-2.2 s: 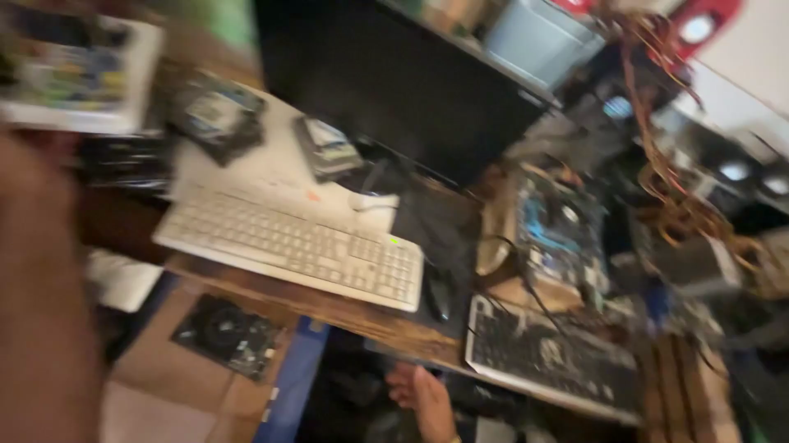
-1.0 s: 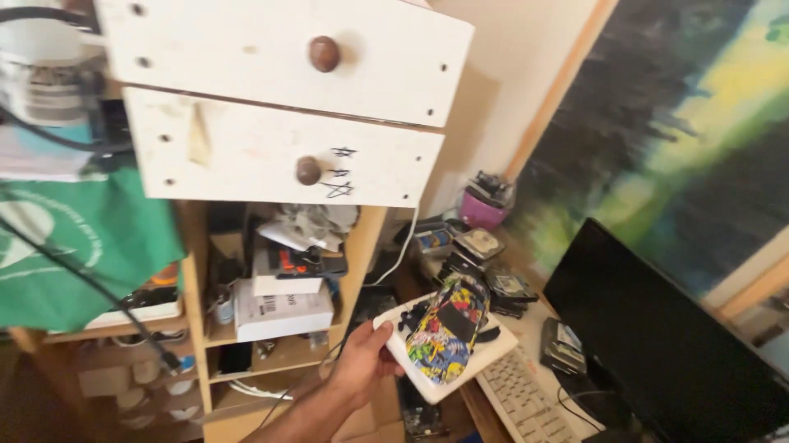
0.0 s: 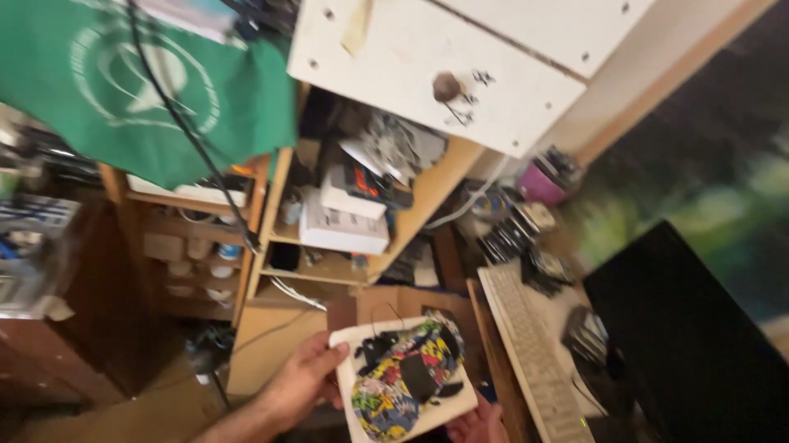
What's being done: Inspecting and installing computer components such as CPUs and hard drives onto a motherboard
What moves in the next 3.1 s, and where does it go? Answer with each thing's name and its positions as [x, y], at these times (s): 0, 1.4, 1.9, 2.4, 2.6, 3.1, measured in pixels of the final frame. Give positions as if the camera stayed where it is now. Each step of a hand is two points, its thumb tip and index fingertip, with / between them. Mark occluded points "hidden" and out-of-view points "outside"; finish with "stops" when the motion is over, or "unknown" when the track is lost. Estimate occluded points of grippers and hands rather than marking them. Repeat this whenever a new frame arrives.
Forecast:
white tray with colorful toy car: [402, 379] [429, 407] [422, 370] [443, 411] [457, 416] [516, 414]
left hand: [347, 349]/[355, 351] [375, 376]/[385, 367] [370, 365]/[377, 362] [384, 378]/[394, 365] [410, 391]/[415, 372] [460, 347]/[460, 346]
right hand: [505, 405]/[470, 389] [420, 353]/[418, 363] unknown

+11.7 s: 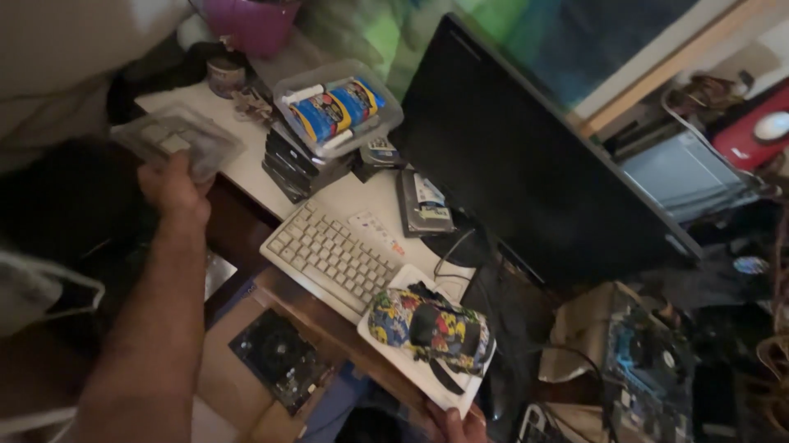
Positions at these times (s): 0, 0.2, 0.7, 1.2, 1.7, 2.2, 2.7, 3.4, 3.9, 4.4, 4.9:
clear plastic tray of silver CPUs: [179, 139] [180, 166] [245, 335] outside outside outside outside hidden hidden outside outside
clear plastic tray of gold CPUs: [179, 146] [183, 173] [249, 343] outside outside outside outside hidden hidden outside hidden
left hand: [187, 151]/[168, 156] [185, 184]/[175, 172] [225, 369]/[223, 321] outside outside outside outside unknown
right hand: [453, 407]/[445, 386] [462, 404]/[452, 390] outside outside outside outside outside unknown

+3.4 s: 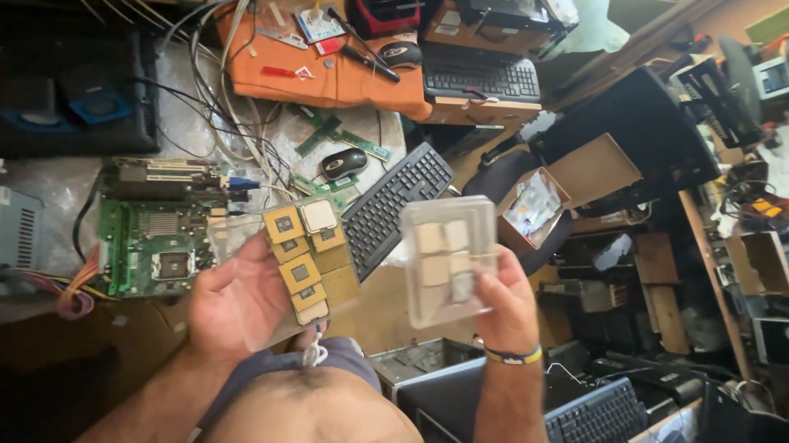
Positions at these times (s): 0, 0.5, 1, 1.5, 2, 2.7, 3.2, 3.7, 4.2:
clear plastic tray of silver CPUs: [449, 260] [481, 248] [387, 239] [382, 226] hidden hidden hidden [373, 225] [373, 225]
clear plastic tray of gold CPUs: [291, 267] [248, 267] [216, 260] [325, 237] [389, 245] [393, 250] [389, 241] [413, 219] [422, 189]
left hand: [242, 267]/[298, 223] [181, 260]/[236, 229] [131, 261]/[196, 211] [267, 233]/[301, 209] [355, 242]/[374, 210] [370, 251]/[369, 232] [369, 251]/[366, 235] [397, 217]/[380, 198] [402, 179]/[399, 177]
right hand: [481, 280]/[476, 251] [503, 269]/[507, 254] [409, 250]/[417, 240] [404, 227]/[410, 221] [433, 240]/[412, 231] [425, 245]/[415, 233] [421, 237]/[413, 221] [443, 217]/[436, 202] [446, 188]/[439, 176]

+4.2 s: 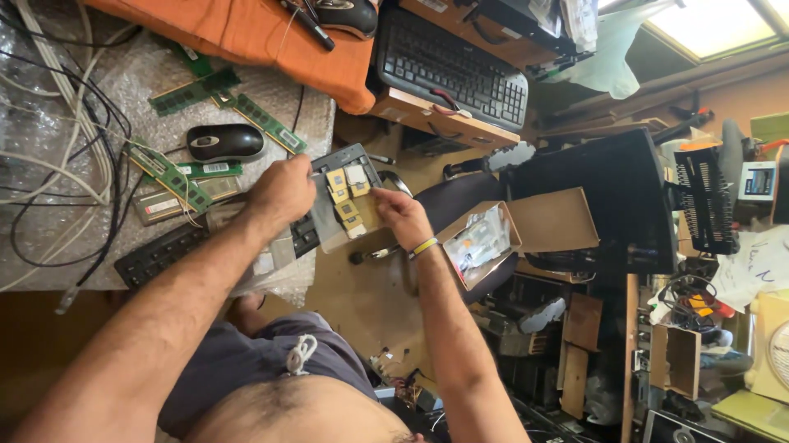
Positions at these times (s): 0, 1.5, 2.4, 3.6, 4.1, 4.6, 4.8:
left hand: [315, 184]/[313, 178] outside outside unknown
right hand: [375, 206]/[372, 189] [330, 180]/[344, 172] outside outside outside unknown

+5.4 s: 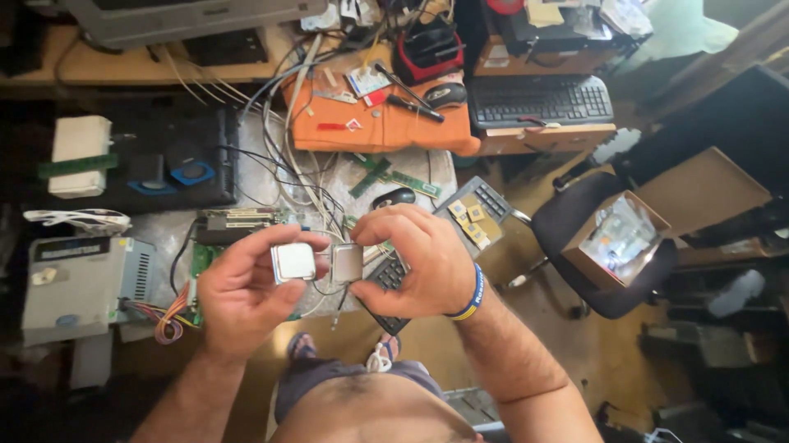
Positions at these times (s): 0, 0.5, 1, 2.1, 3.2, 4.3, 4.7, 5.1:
square silver CPU with green edge: [293, 262] [276, 276] [230, 271] [190, 281] [192, 281] stops
square silver CPU: [346, 262] [332, 266] [292, 259] [245, 267] [245, 269] [251, 269] [247, 268] [244, 272]
left hand: [309, 285]/[311, 241] [279, 314]/[234, 207] [236, 306]/[179, 215] [191, 316]/[146, 226] [240, 317]/[214, 243] [215, 308]/[177, 227] [213, 312]/[164, 209] [212, 312]/[159, 211]
right hand: [351, 285]/[363, 243] [338, 295]/[350, 245] [299, 280]/[316, 237] [259, 292]/[267, 243] [257, 294]/[264, 246] [261, 287]/[273, 246] [258, 288]/[268, 246] [256, 292]/[263, 249]

